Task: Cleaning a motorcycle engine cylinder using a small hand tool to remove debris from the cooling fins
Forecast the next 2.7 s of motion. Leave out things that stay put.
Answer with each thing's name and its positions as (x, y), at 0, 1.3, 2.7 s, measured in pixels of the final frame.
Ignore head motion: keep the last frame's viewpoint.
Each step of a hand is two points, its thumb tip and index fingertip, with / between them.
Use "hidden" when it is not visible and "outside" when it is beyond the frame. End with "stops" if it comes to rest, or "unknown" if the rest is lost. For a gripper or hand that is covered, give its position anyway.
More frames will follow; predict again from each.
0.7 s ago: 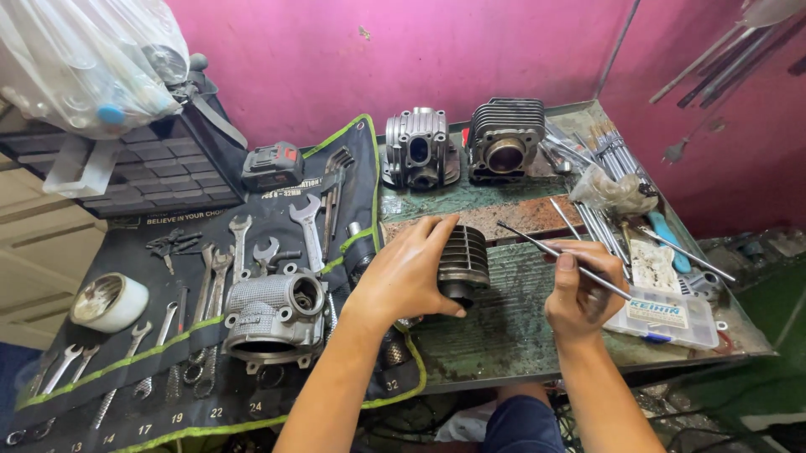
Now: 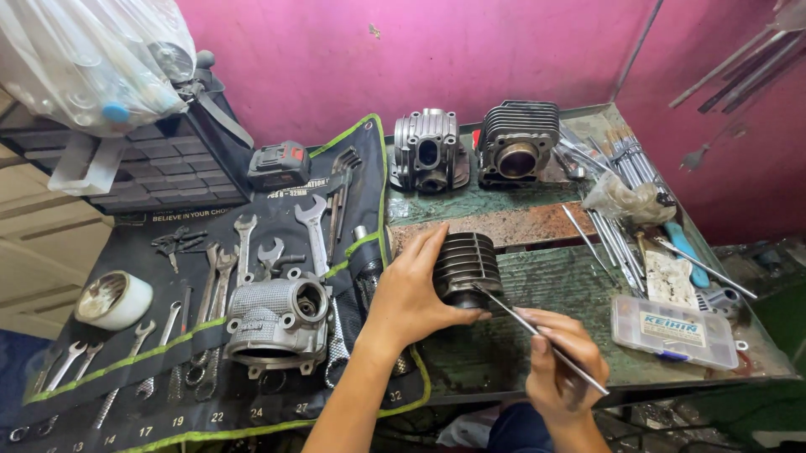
small dark finned engine cylinder: (466, 269) (443, 279) (433, 262)
thin metal scraping tool: (543, 340) (602, 319) (556, 287)
left hand: (486, 317)/(445, 222) (482, 329)/(468, 217) (423, 318)/(404, 214)
right hand: (541, 342)/(547, 335) (614, 323)/(621, 326) (561, 282)/(569, 285)

